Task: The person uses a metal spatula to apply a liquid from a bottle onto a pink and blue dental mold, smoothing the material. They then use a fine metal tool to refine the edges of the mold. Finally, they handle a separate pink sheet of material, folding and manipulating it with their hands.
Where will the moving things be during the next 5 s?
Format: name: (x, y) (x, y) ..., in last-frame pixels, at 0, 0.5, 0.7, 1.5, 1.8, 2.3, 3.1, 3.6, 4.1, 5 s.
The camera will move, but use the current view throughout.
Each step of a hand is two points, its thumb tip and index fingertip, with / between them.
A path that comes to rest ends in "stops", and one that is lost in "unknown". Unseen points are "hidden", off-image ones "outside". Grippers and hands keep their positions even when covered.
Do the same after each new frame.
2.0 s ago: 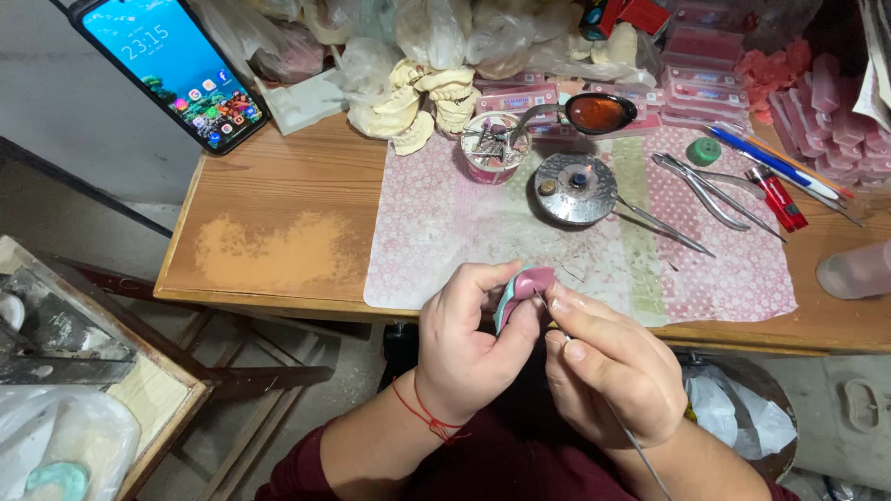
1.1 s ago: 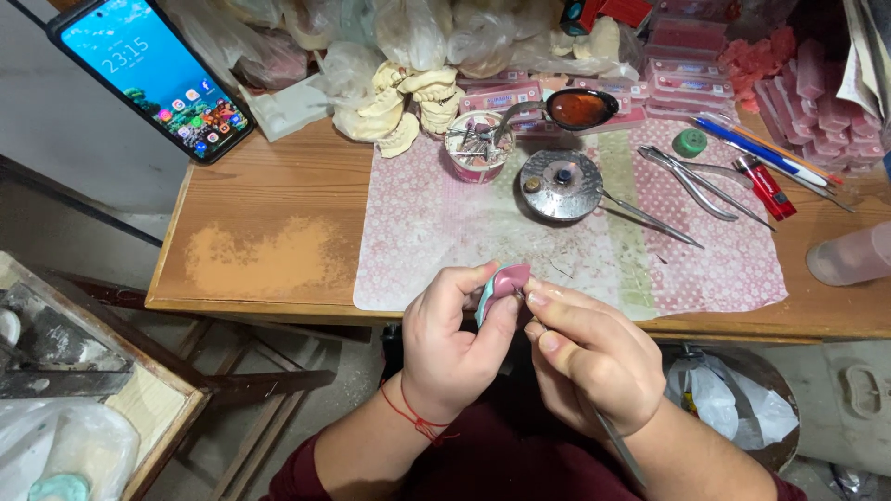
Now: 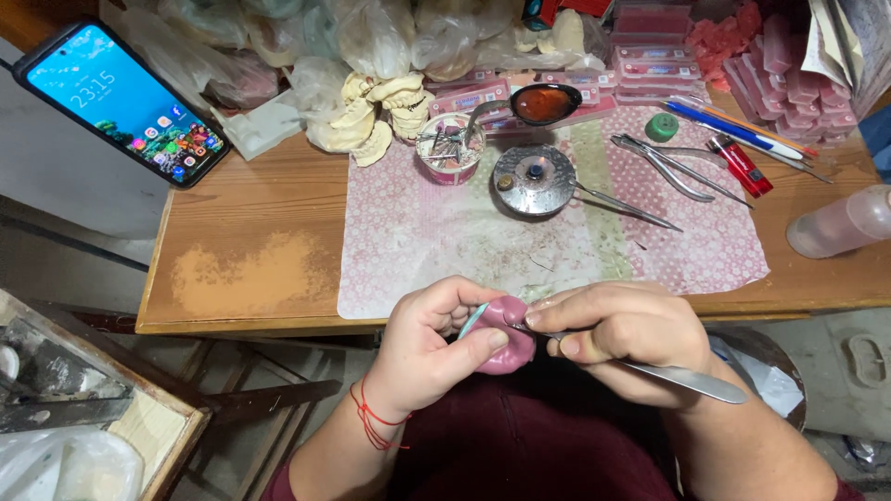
pink and blue dental mold: (500, 334) (504, 353) (502, 353) (497, 365) (496, 367) (500, 324) (506, 330) (509, 356) (509, 345) (594, 348)
metal scalpel: (626, 363) (635, 358) (633, 355) (629, 352) (630, 352) (647, 318) (628, 336) (626, 304) (771, 374) outside
small pink wax scrap: hidden hidden hidden hidden hidden hidden hidden (546, 328) (673, 329) (841, 390)
left hand: (506, 336)/(507, 307) (506, 354)/(519, 321) (508, 350)/(522, 311) (506, 373)/(528, 334) (503, 377)/(526, 340) (517, 327)/(529, 294) (531, 337)/(524, 308) (529, 357)/(536, 332) (506, 314)/(513, 307) (599, 356)/(593, 320)
right hand: (562, 349)/(577, 358) (572, 366)/(589, 364) (562, 366)/(581, 365) (560, 372)/(579, 367) (558, 371)/(580, 369) (593, 295)/(571, 290) (548, 331)/(614, 335) (560, 328)/(606, 305) (686, 341)/(745, 348) (867, 387)/outside

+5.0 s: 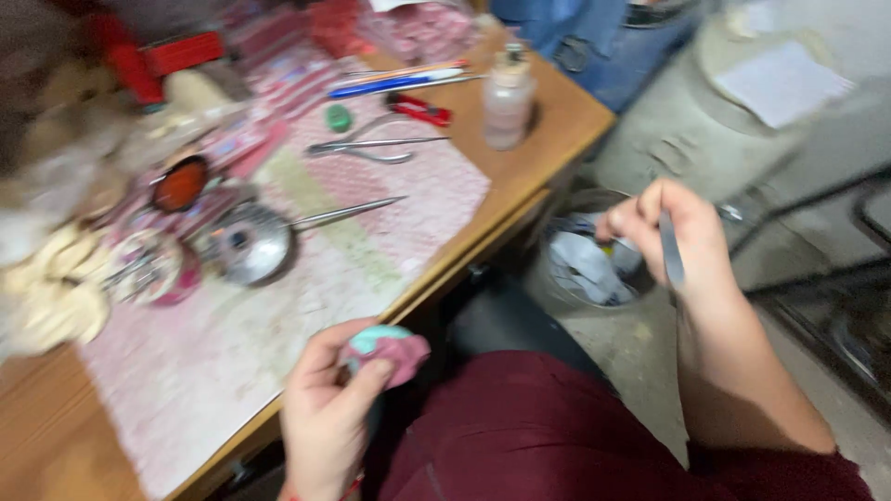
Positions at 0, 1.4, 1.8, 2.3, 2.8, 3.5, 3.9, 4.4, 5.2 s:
pink and blue dental mold: (387, 354) (341, 377) (317, 372) (259, 357) (218, 356) (227, 357) (232, 362) (298, 343) (293, 370)
metal scalpel: (668, 239) (393, 351) (561, 239) (528, 129) (410, 313) (366, 345) (430, 290) (533, 133) (407, 360)
plastic bottle torch with metal nozzle: (508, 100) (508, 100) (508, 100) (511, 101) (362, 311) (308, 353) (382, 285) (505, 108) (423, 138)
left hand: (391, 360)/(376, 327) (335, 382)/(330, 369) (309, 376)/(309, 351) (268, 355)/(237, 352) (231, 353)/(183, 358) (247, 355)/(169, 377) (244, 359)/(208, 339) (311, 349)/(288, 320) (308, 367)/(297, 347)
right hand: (615, 215)/(648, 225) (352, 379)/(346, 360) (534, 186)/(527, 165) (481, 134)/(505, 88) (371, 360)/(354, 269) (325, 391)/(305, 318) (385, 319)/(379, 249) (489, 131)/(509, 76) (374, 372)/(349, 361)

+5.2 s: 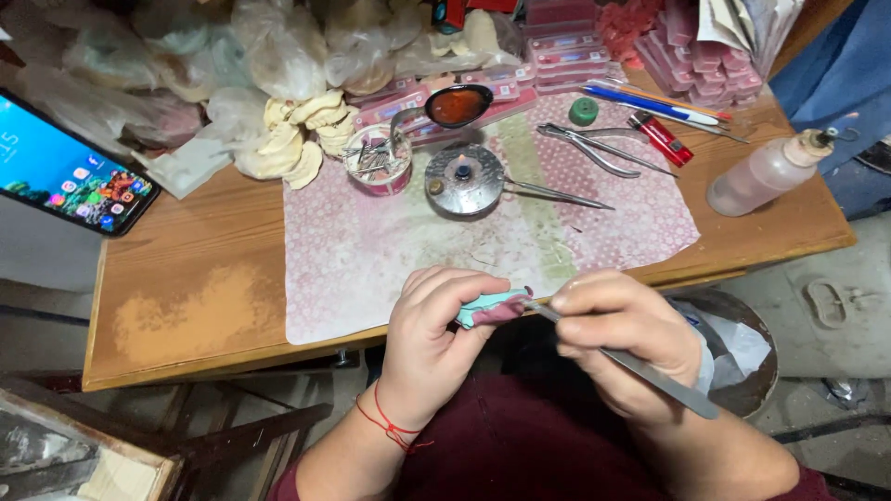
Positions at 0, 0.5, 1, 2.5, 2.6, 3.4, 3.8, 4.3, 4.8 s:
pink and blue dental mold: (493, 308) (494, 314) (493, 318) (495, 327) (494, 327) (487, 330) (486, 336) (485, 339) (485, 345)
metal scalpel: (621, 358) (604, 370) (607, 368) (604, 407) (599, 408) (593, 411) (625, 371) (621, 379) (614, 382)
left hand: (507, 313)/(505, 291) (504, 315)/(509, 294) (508, 323)/(505, 303) (498, 322)/(501, 310) (498, 323)/(501, 310) (486, 323)/(494, 315) (490, 329)/(497, 316) (475, 332)/(496, 323) (461, 345)/(497, 328)
right hand: (572, 350)/(564, 329) (545, 359)/(561, 353) (543, 355)/(567, 354) (540, 385)/(573, 389) (535, 385)/(566, 388) (532, 382)/(556, 390) (553, 373)/(579, 365) (551, 380)/(579, 375) (546, 379)/(569, 380)

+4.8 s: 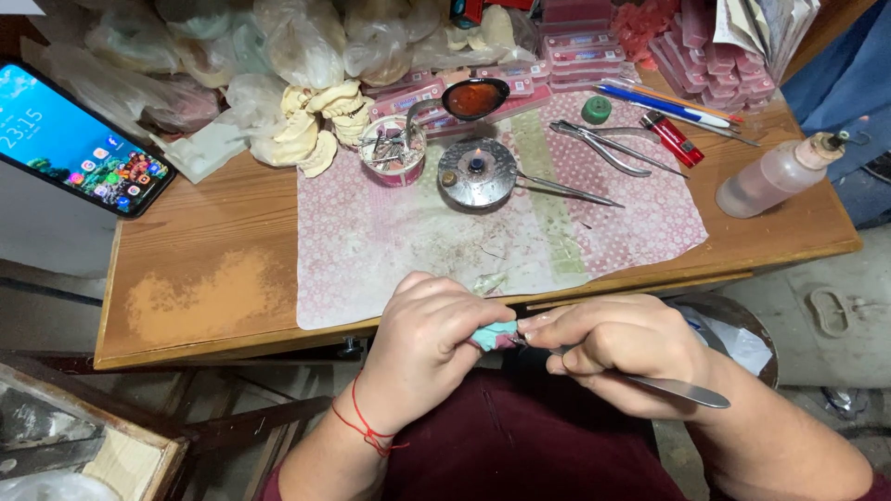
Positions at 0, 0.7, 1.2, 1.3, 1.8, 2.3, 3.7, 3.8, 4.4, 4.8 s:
pink and blue dental mold: (496, 335) (503, 346) (498, 342) (499, 341) (496, 345) (497, 344) (493, 327) (492, 326) (509, 329) (511, 325)
metal scalpel: (624, 373) (646, 369) (623, 388) (622, 385) (621, 386) (620, 392) (647, 363) (647, 357) (617, 358) (607, 340)
left hand: (471, 335)/(507, 319) (512, 341)/(518, 330) (493, 327)/(517, 323) (489, 324)/(514, 321) (476, 326)/(510, 326) (483, 324)/(513, 328) (493, 317)/(499, 309) (488, 317)/(499, 309) (508, 334)/(522, 311) (518, 324)/(520, 309)
right hand: (556, 369)/(578, 371) (585, 378)/(605, 372) (552, 386)/(581, 381) (552, 386)/(581, 380) (546, 378)/(577, 383) (548, 379)/(583, 386) (596, 347)/(619, 350) (602, 340)/(621, 339) (551, 331)/(604, 352) (548, 314)/(590, 323)

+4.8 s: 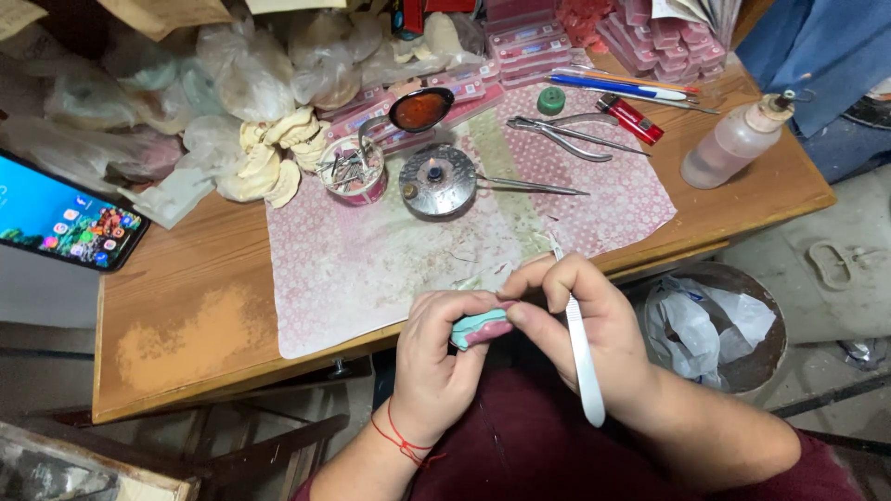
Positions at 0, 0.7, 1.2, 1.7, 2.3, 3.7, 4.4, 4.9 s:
pink and blue dental mold: (482, 327) (454, 291) (439, 279) (434, 283) (424, 277) (397, 274) (398, 281) (465, 294)
metal scalpel: (576, 330) (742, 200) (555, 338) (546, 336) (556, 333) (597, 345) (709, 299) (721, 331)
plastic bottle torch with metal nozzle: (732, 143) (715, 154) (495, 318) (489, 310) (499, 304) (738, 140) stops
left hand: (489, 324)/(488, 310) (456, 300)/(434, 282) (438, 287)/(421, 271) (439, 289)/(414, 275) (431, 296)/(398, 266) (401, 290)/(367, 268) (402, 298)/(366, 274) (471, 302)/(458, 279)
right hand: (517, 310)/(558, 315) (684, 165)/(750, 179) (495, 357)/(546, 330) (484, 340)/(540, 335) (497, 335)/(552, 327) (547, 339)/(575, 310) (682, 271)/(724, 263) (692, 304)/(661, 274)

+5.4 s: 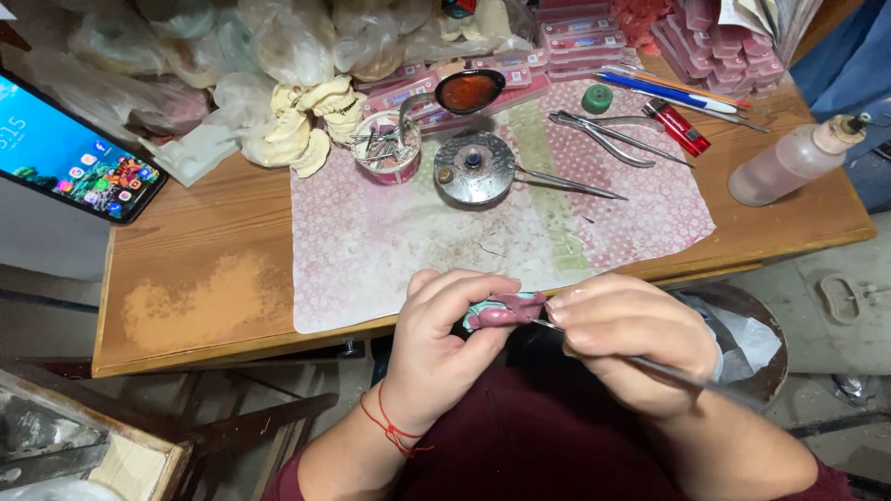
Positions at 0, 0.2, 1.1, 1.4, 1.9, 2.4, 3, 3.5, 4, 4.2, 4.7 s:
metal scalpel: (640, 360) (637, 362) (637, 350) (629, 354) (631, 371) (667, 361) (638, 377) (634, 374) (637, 379) (631, 374) (622, 367)
left hand: (508, 321)/(513, 291) (509, 323)/(518, 293) (507, 332)/(515, 303) (508, 326)/(511, 301) (508, 323)/(501, 296) (517, 319)/(496, 299) (516, 323)/(497, 304) (508, 324)/(497, 308) (511, 327)/(486, 298) (504, 326)/(481, 296) (496, 324)/(473, 296)
right hand: (576, 352)/(573, 341) (565, 353)/(577, 348) (556, 346)/(575, 344) (553, 341)/(575, 345) (561, 346)/(577, 351) (597, 346)/(628, 344) (556, 357)/(589, 361) (555, 354)/(585, 360) (559, 350)/(579, 361) (555, 346)/(583, 353) (549, 347)/(575, 349)

